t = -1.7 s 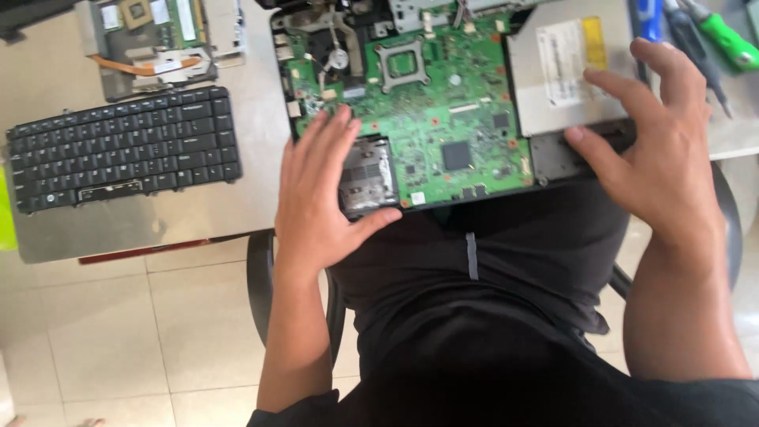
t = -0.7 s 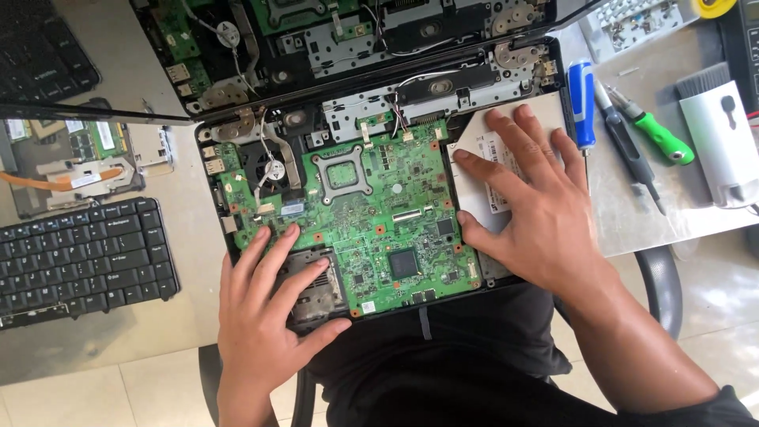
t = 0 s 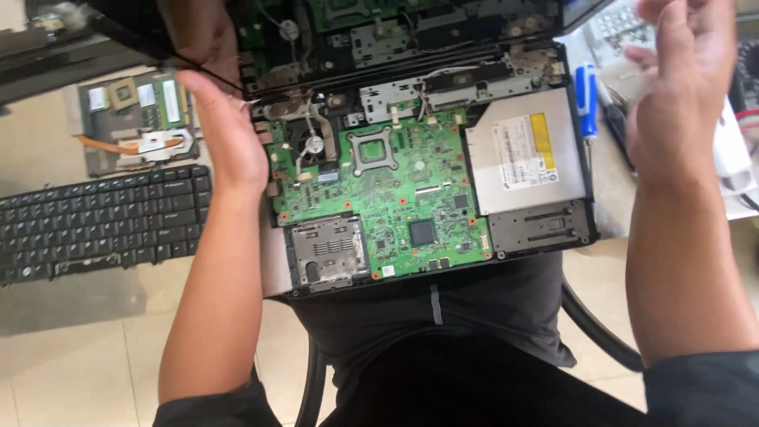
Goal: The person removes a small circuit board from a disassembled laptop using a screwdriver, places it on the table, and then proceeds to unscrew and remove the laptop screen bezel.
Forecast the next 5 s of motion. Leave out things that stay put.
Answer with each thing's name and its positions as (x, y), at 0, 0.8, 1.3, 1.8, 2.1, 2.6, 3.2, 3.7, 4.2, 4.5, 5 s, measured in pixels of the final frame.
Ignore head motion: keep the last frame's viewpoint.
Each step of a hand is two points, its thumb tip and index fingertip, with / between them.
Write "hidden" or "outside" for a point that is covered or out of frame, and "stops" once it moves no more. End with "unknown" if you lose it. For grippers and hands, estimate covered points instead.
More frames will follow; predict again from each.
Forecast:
white cleaning brush: (734, 160) (714, 128) (659, 123) (589, 116) (568, 180) (545, 178) (494, 164) (385, 242) (297, 298) (289, 297) (344, 245)
opened laptop with exposed green motherboard: (410, 160) (394, 173) (409, 162) stops
left hand: (184, 90)/(201, 49) (177, 95)/(183, 30) (193, 112)/(177, 75) (433, 307)/(435, 247) (470, 294)/(475, 234) (455, 260)/(472, 233) (330, 254)/(332, 231) (253, 211)/(239, 182) (253, 215)/(242, 192) (254, 215)/(242, 193) (229, 228)/(220, 198)
right hand: (672, 9)/outside (703, 164)/outside unknown

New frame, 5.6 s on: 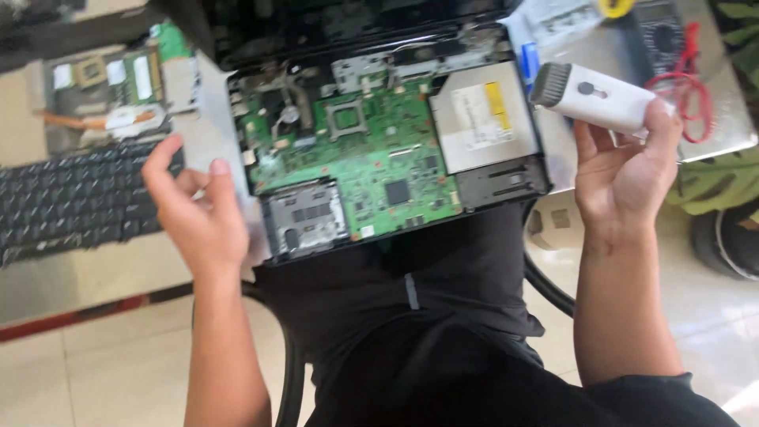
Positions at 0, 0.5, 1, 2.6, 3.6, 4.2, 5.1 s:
white cleaning brush: (602, 101) (654, 111) (624, 59) stops
blue-handled screwdriver: (530, 71) (530, 71) (530, 71) (594, 9) outside outside outside
opened laptop with exposed green motherboard: (382, 128) (382, 128) (384, 121) (361, 167) (376, 129) (368, 158) (369, 151)
left hand: (213, 168)/(178, 145) (210, 152)/(176, 130) outside (102, 87)/(97, 39) (146, 51)/outside (107, 90)/(99, 22) (104, 91)/(90, 17)
right hand: (657, 110)/(650, 104) (657, 142)/(689, 145) (588, 86)/(594, 72) (615, 9)/(595, 17) outside outside outside

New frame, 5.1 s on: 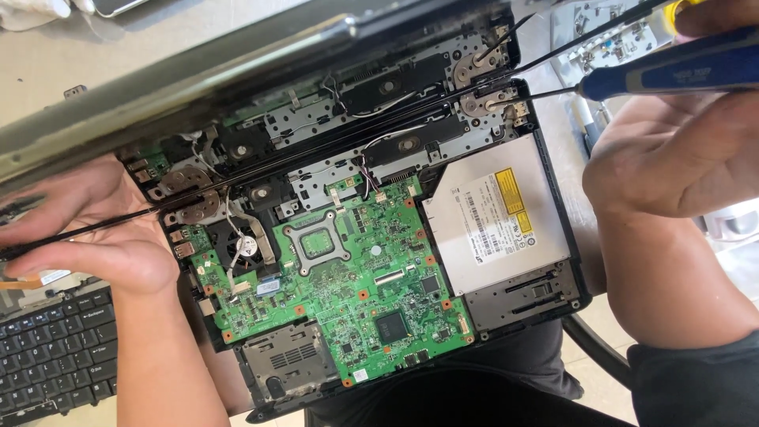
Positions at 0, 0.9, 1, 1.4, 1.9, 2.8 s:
blue-handled screwdriver: (646, 77) (653, 94) (660, 87) (662, 93) (657, 77) (658, 89)
left hand: (15, 278)/outside (30, 275)/outside (31, 269)/outside (40, 264)/(5, 207) (36, 264)/outside (38, 265)/(10, 208)
right hand: (756, 117)/(701, 40) (744, 128)/outside outside/(743, 67) outside outside/(740, 47) outside/(735, 68)

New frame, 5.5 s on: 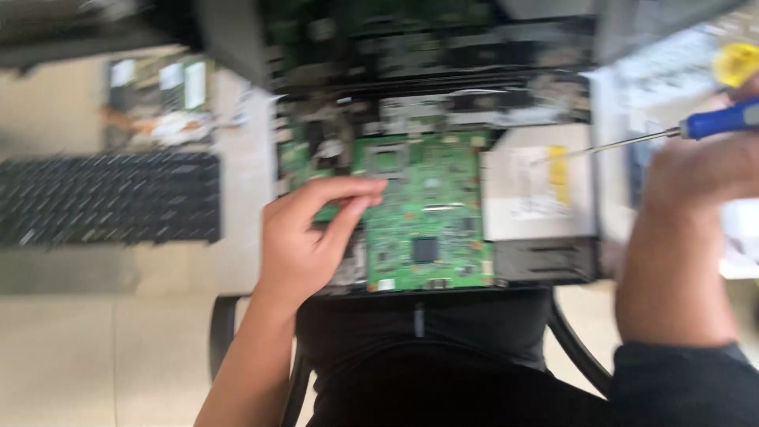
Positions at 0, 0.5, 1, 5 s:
blue-handled screwdriver: (700, 126) outside outside hidden
opened laptop with exposed green motherboard: (423, 180) (423, 180) (423, 180) (407, 200)
left hand: (366, 199)/(374, 188) (590, 197)/(607, 179) (668, 105)/(716, 87) (215, 78)/(221, 98)

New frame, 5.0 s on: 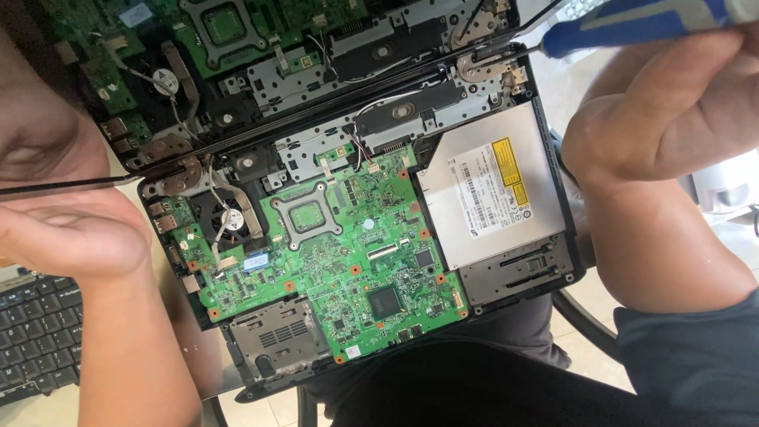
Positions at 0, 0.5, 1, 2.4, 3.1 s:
blue-handled screwdriver: hidden (623, 43) (669, 105) (706, 62) (699, 56)
opened laptop with exposed green motherboard: (353, 223) (354, 219) (353, 224) (383, 258) (383, 258)
left hand: (38, 192)/(65, 206) outside outside (485, 158)/(475, 100) (485, 160)/(473, 104)

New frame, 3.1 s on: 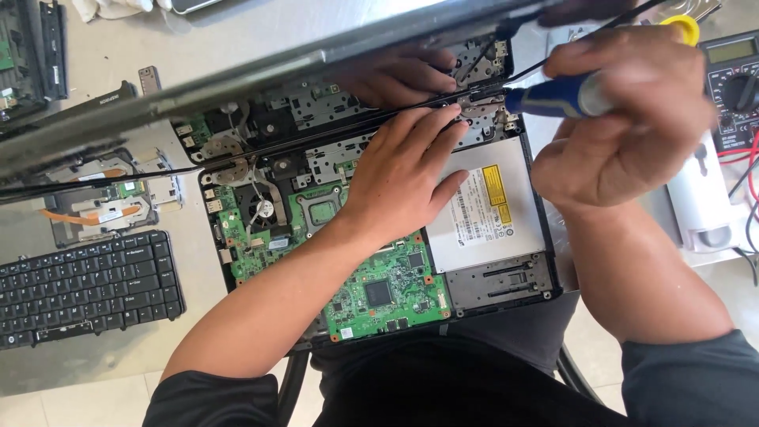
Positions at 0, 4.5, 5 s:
blue-handled screwdriver: (551, 98) (514, 234) (466, 175)
opened laptop with exposed green motherboard: (350, 221) (318, 241) (346, 227)
left hand: (468, 173)/(459, 126) (126, 172)/(161, 111) (123, 179)/(145, 119)
right hand: (611, 122)/(610, 88) (477, 251)/(479, 180) (441, 172)/(446, 129)

